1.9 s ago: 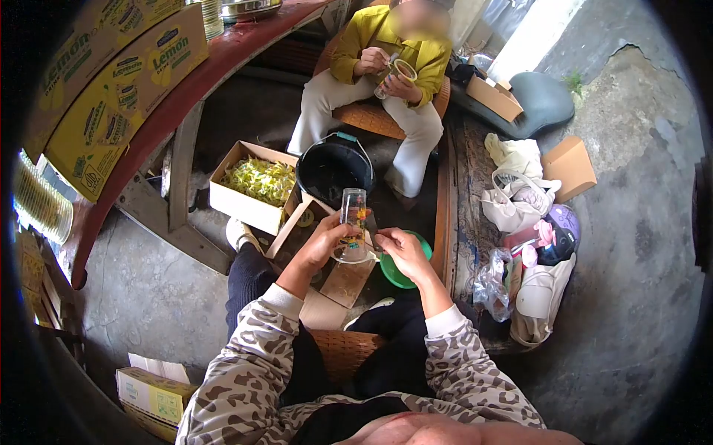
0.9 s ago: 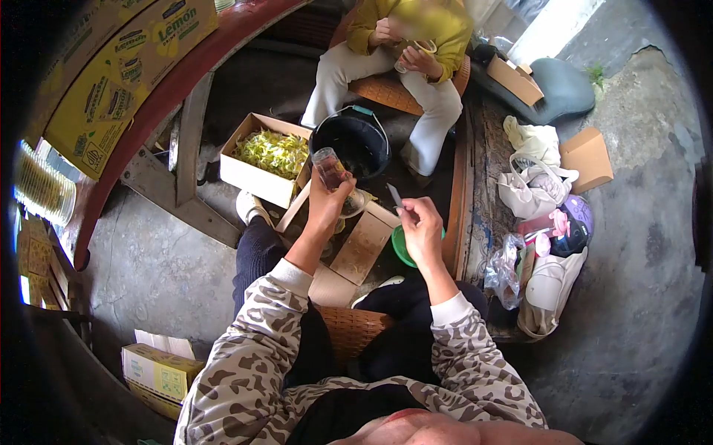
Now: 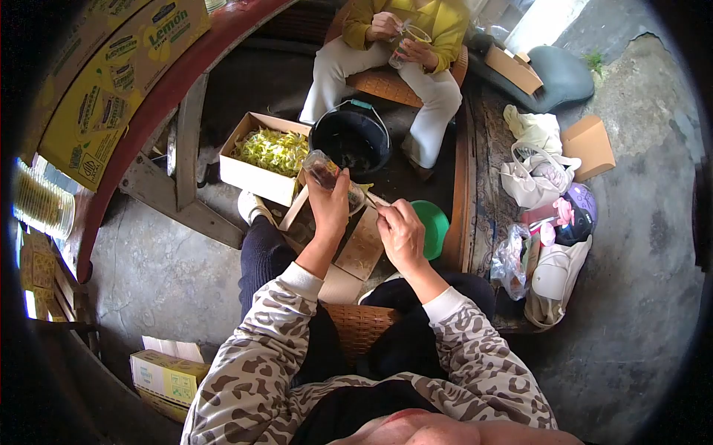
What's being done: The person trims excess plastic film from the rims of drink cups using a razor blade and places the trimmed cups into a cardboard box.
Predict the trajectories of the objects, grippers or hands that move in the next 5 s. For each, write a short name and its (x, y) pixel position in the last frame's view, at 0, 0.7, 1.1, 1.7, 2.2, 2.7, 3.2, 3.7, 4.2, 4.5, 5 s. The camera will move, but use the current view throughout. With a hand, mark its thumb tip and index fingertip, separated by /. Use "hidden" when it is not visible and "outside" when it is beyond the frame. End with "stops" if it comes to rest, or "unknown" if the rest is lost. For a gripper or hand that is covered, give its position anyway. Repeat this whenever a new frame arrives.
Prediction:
clear printed plastic cup: (332, 180) (342, 184) (345, 185) (348, 192) (369, 209) (361, 184) (337, 168) (335, 167) (338, 168) (346, 170) (350, 170)
long metal razor blade: (377, 205) (382, 203) (385, 203) (400, 192) (389, 207) (397, 200) (387, 198) stops
left hand: (344, 170)/(328, 162) (352, 177)/(341, 168) (356, 180)/(344, 167) (339, 168)/(347, 174) (354, 178)/(378, 190) (369, 183)/(378, 188) (361, 172)/(333, 166) (358, 172)/(329, 168) (359, 174)/(331, 169) (363, 175)/(334, 169) (366, 176)/(340, 168)
right hand: (384, 216)/(382, 210) (388, 216)/(388, 210) (388, 220)/(388, 210) (399, 207)/(402, 199) (396, 215)/(398, 208) (407, 210)/(407, 207) (394, 217)/(394, 210) (386, 219)/(385, 208) (383, 214)/(383, 204) stops

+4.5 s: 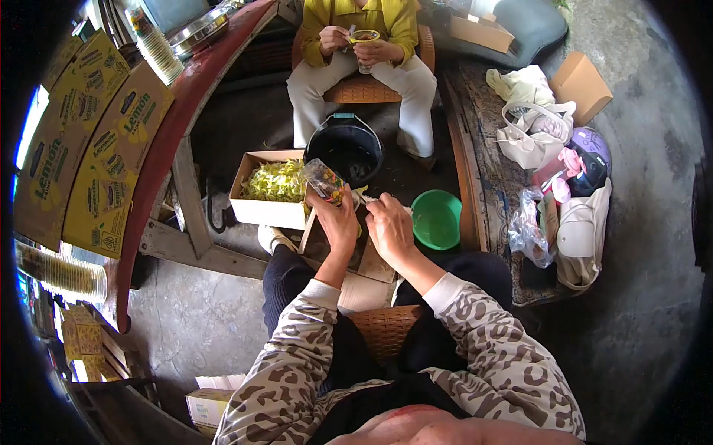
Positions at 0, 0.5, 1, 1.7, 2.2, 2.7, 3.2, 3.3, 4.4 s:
clear printed plastic cup: (329, 186) (331, 184) (327, 187) (313, 184) (324, 185) (335, 186) (312, 181) (312, 181) (320, 190)
left hand: (345, 186)/(318, 188) (347, 186)/(323, 185) (345, 189)/(320, 184) (329, 182)/(309, 186) (340, 185)/(317, 189) (344, 190)/(327, 187) (322, 183)/(318, 179) (322, 183)/(319, 179) (338, 191)/(327, 182)
right hand: (373, 216)/(370, 207) (372, 215)/(371, 209) (373, 204)/(373, 197) (368, 220)/(364, 210) (369, 219)/(370, 214) (376, 208)/(377, 206) (378, 208)/(377, 204) (378, 210)/(376, 205) (393, 201)/(392, 195)

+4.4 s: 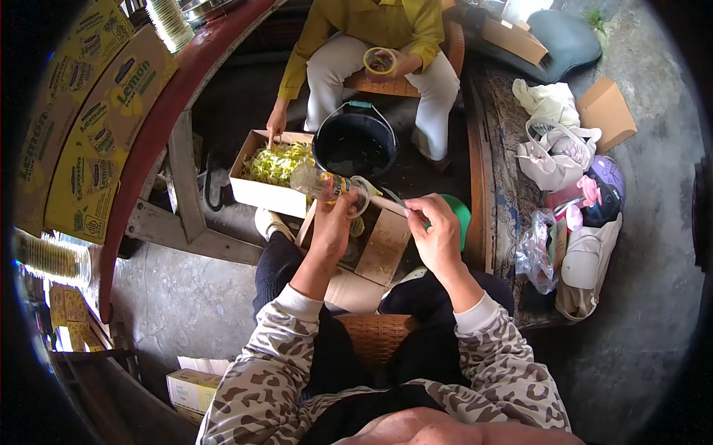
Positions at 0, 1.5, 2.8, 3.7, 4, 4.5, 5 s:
clear printed plastic cup: (329, 187) (347, 195) (353, 193) (349, 192) (362, 194) (343, 189) (341, 192)
long metal razor blade: (394, 199) (391, 190) (392, 205) (387, 211) (396, 200) (396, 195) (384, 209)
left hand: (349, 191)/(338, 178) (366, 200)/(364, 193) (383, 208)/(376, 196) (377, 198)/(374, 197) (381, 202)/(378, 196) (363, 202)/(357, 181) (366, 199)/(363, 191)
right hand: (409, 211)/(409, 206) (401, 206)/(400, 200) (398, 213)/(397, 209) (397, 218)/(398, 206) (403, 217)/(402, 209) (410, 208)/(409, 203) (398, 222)/(396, 211)

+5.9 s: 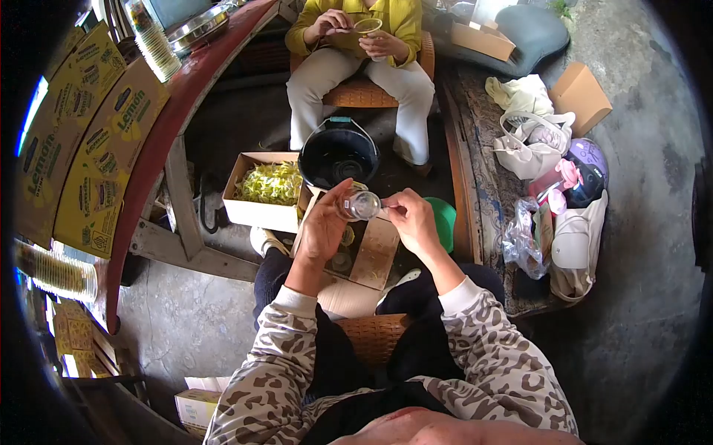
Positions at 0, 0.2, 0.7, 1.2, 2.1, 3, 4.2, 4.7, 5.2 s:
clear printed plastic cup: (358, 204) (366, 202) (362, 202) (363, 205) (376, 217) (325, 206) (324, 205) (320, 205) (328, 207)
long metal razor blade: (383, 210) (402, 206) (401, 182) (375, 200) (393, 182) (362, 209) (361, 201) (362, 210) (362, 209)
left hand: (341, 204)/(347, 179) (344, 200)/(338, 175) (355, 205)/(348, 195) (362, 210)/(360, 203) (353, 201)/(353, 201) (322, 199)/(328, 194) (325, 197)/(328, 194) (323, 196)/(327, 194) (331, 203)/(335, 202)
right hand: (390, 208)/(387, 202) (397, 208)/(396, 203) (413, 193)/(415, 190) (383, 215)/(383, 208) (400, 192)/(402, 190) (375, 214)/(369, 207) stops

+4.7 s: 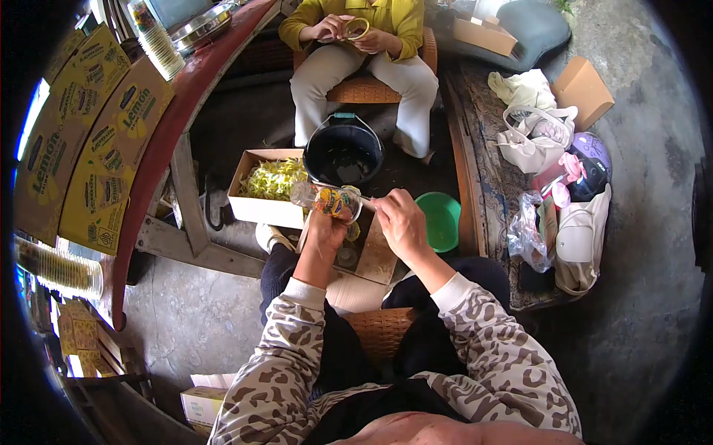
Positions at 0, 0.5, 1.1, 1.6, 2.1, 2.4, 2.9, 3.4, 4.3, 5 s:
clear printed plastic cup: (326, 199) (334, 201) (334, 199) (336, 203) (337, 205) (332, 203) (342, 210) (372, 226) (379, 212) (367, 192)
long metal razor blade: (368, 204) (368, 202) (366, 201) (369, 199) (376, 205) (370, 204) (372, 197) (381, 184) (384, 184) (393, 183)
left hand: (329, 191)/(333, 188) (337, 197)/(341, 196) (330, 195)/(339, 194) (331, 196)/(342, 197) (335, 193)/(341, 192) (335, 193)/(340, 192) (344, 198)/(351, 199) (348, 191)/(351, 196) (377, 214)/(380, 207) (371, 211)/(367, 195)
right hand: (381, 210)/(378, 203) (377, 209)/(374, 203) (377, 205)/(374, 200) (378, 207)/(375, 201) (388, 203)/(386, 199) (385, 209)/(381, 204) (381, 206)/(377, 200) (395, 195)/(395, 192) (395, 197)/(394, 192) (401, 194)/(402, 188)

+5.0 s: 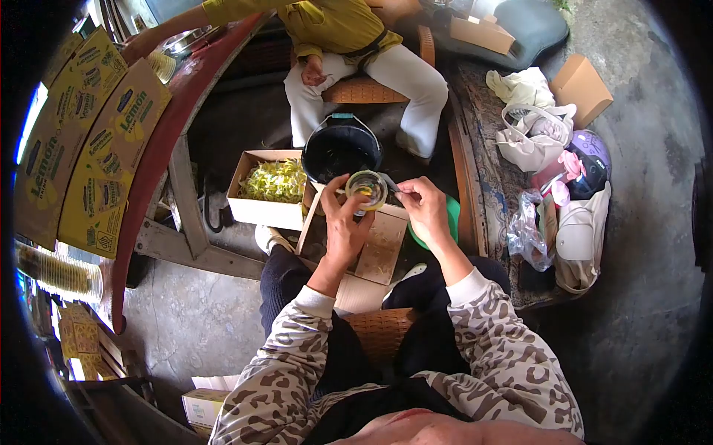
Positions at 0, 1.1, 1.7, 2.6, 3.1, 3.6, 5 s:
clear printed plastic cup: (365, 192) (348, 214) (331, 227) (325, 220) (321, 216) (327, 225) (347, 222)
long metal razor blade: (391, 184) (378, 207) (357, 228) (356, 219) (345, 219) (346, 220) (361, 211)
left hand: (370, 211)/(366, 196) (367, 220)/(337, 199) (351, 231)/(326, 217) (340, 224)/(317, 206) (334, 225)/(317, 207) (344, 237)/(333, 215) (359, 217)/(345, 206)
right hand: (399, 195)/(400, 188) (392, 211)/(391, 208) (377, 227)/(372, 224) (374, 216)/(368, 216) (363, 219)/(356, 214) (361, 222)/(355, 218) (366, 214)/(366, 212)

